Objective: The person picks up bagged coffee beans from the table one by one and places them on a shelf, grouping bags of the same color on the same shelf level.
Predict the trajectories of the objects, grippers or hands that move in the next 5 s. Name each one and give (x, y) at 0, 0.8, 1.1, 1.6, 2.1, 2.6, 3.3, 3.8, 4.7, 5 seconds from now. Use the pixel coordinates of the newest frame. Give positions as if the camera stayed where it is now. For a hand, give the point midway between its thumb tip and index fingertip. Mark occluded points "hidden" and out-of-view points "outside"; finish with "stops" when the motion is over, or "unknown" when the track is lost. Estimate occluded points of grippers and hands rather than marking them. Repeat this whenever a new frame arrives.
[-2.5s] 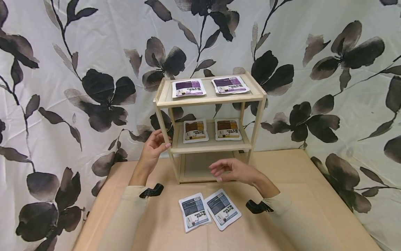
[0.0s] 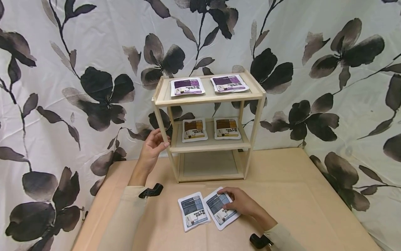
white and gray-blue coffee bag: (222, 208) (221, 199) (220, 193) (219, 184) (219, 176) (219, 169) (219, 165) (219, 164) stops
right hand: (225, 201) (226, 192) (226, 189) (227, 181) (227, 174) (228, 166) (228, 161) (230, 160) stops

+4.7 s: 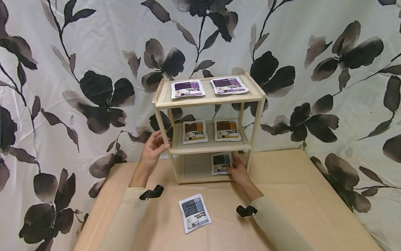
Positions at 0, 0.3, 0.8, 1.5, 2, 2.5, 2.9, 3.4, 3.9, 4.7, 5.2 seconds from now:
right hand: (235, 161) (232, 162) (225, 170) (215, 188) (210, 194) (209, 198) (207, 201) (202, 206) (200, 210) (203, 207) (204, 206)

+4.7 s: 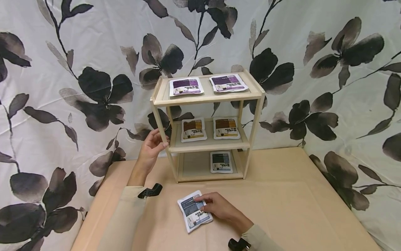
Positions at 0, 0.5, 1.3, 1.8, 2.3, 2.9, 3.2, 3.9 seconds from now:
white and gray-blue coffee bag: (195, 211) (196, 209) (197, 204) (199, 196) (200, 187) (200, 174) (200, 171) (197, 163)
right hand: (202, 206) (203, 205) (206, 199) (209, 192) (210, 182) (210, 171) (210, 168) (207, 159)

